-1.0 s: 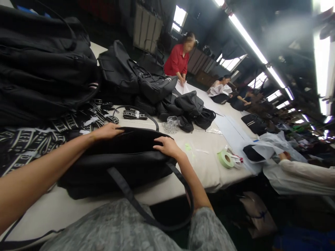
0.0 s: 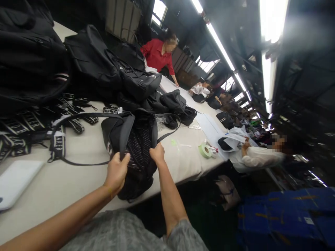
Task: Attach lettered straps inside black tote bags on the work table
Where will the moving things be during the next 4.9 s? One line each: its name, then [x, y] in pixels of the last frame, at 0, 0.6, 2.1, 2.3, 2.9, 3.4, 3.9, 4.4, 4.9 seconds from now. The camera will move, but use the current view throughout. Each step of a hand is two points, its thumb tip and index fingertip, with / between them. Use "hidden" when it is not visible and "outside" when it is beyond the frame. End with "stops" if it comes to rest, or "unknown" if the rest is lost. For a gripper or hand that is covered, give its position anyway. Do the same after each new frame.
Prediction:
black tote bag with striped lining: [132, 153] [129, 158] [122, 171] [121, 172] [123, 163] [126, 157] [133, 156] [131, 164] [123, 173]
small green sticker: hidden hidden hidden hidden hidden [174, 142] [180, 136] [169, 141] [146, 151]
left hand: [133, 155]/[130, 154] [111, 132]/[123, 115] [123, 144]/[123, 141] [119, 147]/[122, 142] unknown
right hand: [151, 150]/[155, 145] [163, 149]/[162, 148] [121, 155]/[123, 158] [137, 150]/[137, 151] [181, 139]/[176, 141] [172, 143]/[173, 144] [180, 136]/[180, 136] [174, 134]/[173, 135] [150, 147]/[148, 148]

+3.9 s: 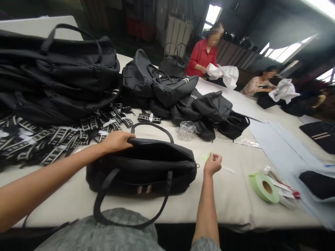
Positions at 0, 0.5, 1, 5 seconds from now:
black tote bag with striped lining: [141, 167] [131, 179] [116, 189] [126, 191]
small green sticker: [211, 154] [187, 160] [141, 171] hidden
left hand: [133, 143]/[135, 140] [125, 150]/[131, 152] [126, 156]/[132, 156] [115, 161]/[129, 157]
right hand: [211, 153]/[212, 154] [199, 149]/[198, 150] [146, 167]/[145, 167] [239, 180]/[246, 166]

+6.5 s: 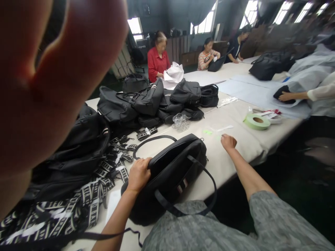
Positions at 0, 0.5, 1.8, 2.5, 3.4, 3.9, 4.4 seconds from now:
black tote bag with striped lining: [166, 178] [166, 178] [170, 182] [166, 184] [181, 173] [172, 174] [176, 178]
left hand: [145, 169]/[152, 160] [148, 164]/[150, 165] [143, 160]/[144, 159] [150, 172]/[151, 170] unknown
right hand: [223, 138]/[221, 137] [208, 122]/[206, 120] [186, 196]/[186, 197] [147, 168]/[147, 168] [166, 178]/[161, 184] [166, 158]/[161, 159] [173, 153]/[170, 153]

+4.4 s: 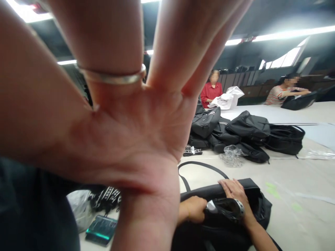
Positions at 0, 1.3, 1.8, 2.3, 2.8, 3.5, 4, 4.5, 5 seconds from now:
black tote bag with striped lining: [220, 218] [208, 214] stops
bundled black strap with white lettering: hidden [211, 239] [210, 216] [213, 200] [216, 203] [218, 213] [216, 213] [218, 214] [215, 212]
right hand: [225, 185]/[218, 183] [232, 205]/[230, 209] [221, 205]/[220, 211] [226, 201]/[223, 197] [223, 203]/[223, 194] [224, 209]/[224, 205] [223, 211]/[221, 206] [224, 207]/[221, 205] [227, 204]/[224, 205]

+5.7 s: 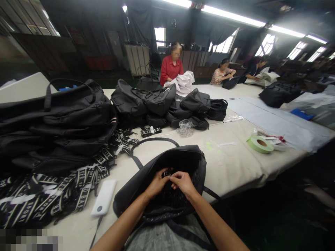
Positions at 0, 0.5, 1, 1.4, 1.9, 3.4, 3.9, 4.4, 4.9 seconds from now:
bundled black strap with white lettering: [168, 177] [170, 180] [170, 179] [169, 177] hidden [163, 183] [162, 180] [160, 182] [159, 183]
left hand: [170, 177]/[173, 169] [169, 182]/[176, 174] [168, 180]/[175, 175] [166, 175]/[172, 162] [166, 182]/[169, 165] [170, 172]/[169, 171] [166, 168]/[166, 169] [163, 168]/[163, 169] [163, 168]/[163, 168]
right hand: [169, 177]/[171, 179] [171, 173]/[173, 175] [170, 171]/[173, 168] [169, 166]/[170, 167] [167, 173]/[168, 175] [170, 164]/[172, 163] [169, 166]/[170, 165] [172, 158]/[172, 155] [170, 153]/[170, 153]

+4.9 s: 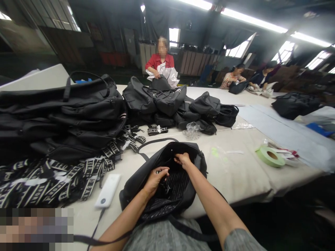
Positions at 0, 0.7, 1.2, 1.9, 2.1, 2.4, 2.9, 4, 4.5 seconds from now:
thin clear plastic tag fastener: hidden [177, 158] [173, 169] [177, 169] [175, 168] [169, 168] [166, 163] stops
left hand: [169, 169]/[169, 169] [169, 170]/[168, 171] [169, 167]/[168, 167] [169, 167]/[169, 166] [167, 166]/[167, 165] [166, 166]/[165, 166] [167, 164]/[166, 165] [166, 160]/[166, 163] [166, 161]/[166, 165]
right hand: [175, 155]/[176, 155] [178, 159]/[176, 160] [175, 166]/[174, 168] [180, 166]/[182, 168] [181, 163]/[184, 164] [170, 163]/[172, 164] [165, 159]/[167, 161] [166, 156]/[166, 157] [166, 157]/[168, 158]

